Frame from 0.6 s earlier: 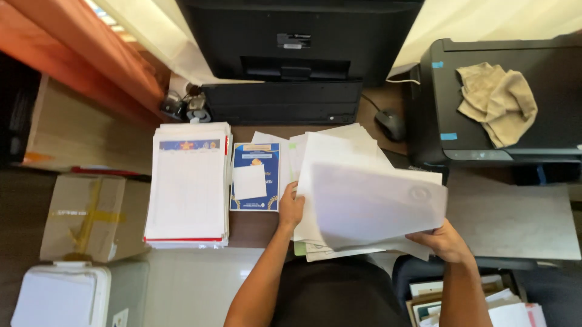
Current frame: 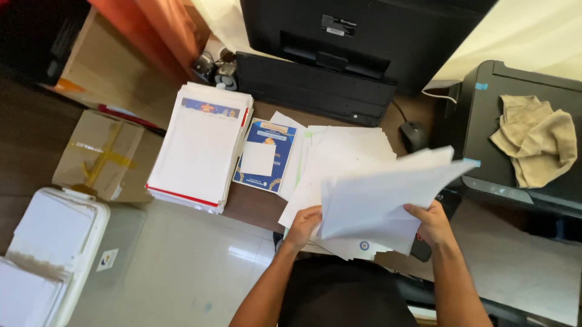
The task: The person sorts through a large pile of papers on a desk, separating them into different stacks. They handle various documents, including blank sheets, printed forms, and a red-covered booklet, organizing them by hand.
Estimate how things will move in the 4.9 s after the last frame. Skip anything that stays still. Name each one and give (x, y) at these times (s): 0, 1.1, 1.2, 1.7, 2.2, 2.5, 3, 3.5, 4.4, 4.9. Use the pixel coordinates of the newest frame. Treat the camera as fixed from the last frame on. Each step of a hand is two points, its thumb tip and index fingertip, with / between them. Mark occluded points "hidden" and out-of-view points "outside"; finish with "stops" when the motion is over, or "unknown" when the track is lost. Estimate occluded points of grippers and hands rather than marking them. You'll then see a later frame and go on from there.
bundle of white paper sheets: (387, 202) (393, 242) (377, 196) (364, 229) (455, 216) (497, 228) (513, 203) (388, 203) (380, 221) (372, 193)
single white paper sheet: hidden hidden hidden (289, 173) (289, 173) (289, 173) (325, 183) (443, 172) hidden hidden
left hand: (322, 217)/(333, 210) (339, 218)/(338, 198) (331, 213)/(332, 197) (315, 208)/(320, 198) (314, 188)/(316, 176) (304, 207)/(297, 177) (305, 190)/(303, 184) (327, 212)/(328, 207) (334, 210)/(335, 199) (331, 208)/(329, 199)
right hand: (407, 207)/(402, 198) (403, 224)/(402, 208) (388, 224)/(390, 212) (374, 232)/(376, 226) (429, 250)/(461, 247) (466, 271)/(499, 266) (496, 251)/(531, 239) (408, 217)/(403, 202) (406, 215)/(400, 206) (395, 213)/(395, 207)

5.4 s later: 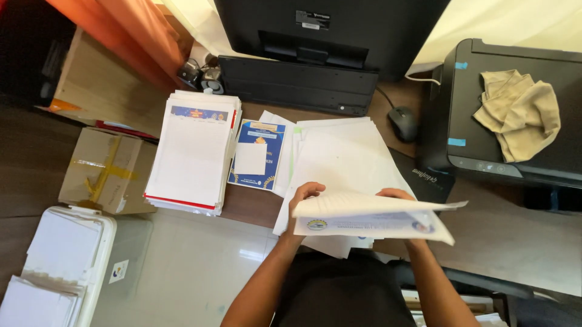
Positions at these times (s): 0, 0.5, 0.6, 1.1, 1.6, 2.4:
bundle of white paper sheets: (373, 216) (380, 194) (381, 188) (380, 177) (226, 137) (213, 159)
left hand: (327, 204)/(319, 186) (324, 200)/(321, 186) (325, 199)/(322, 188) (319, 199)/(317, 187) (185, 162)/(171, 139) (188, 163)/(175, 149)
right hand: (403, 218)/(383, 195) (391, 202)/(391, 193) (395, 200)/(393, 191) (400, 200)/(405, 188) (265, 155)/(268, 143) (226, 166)/(242, 159)

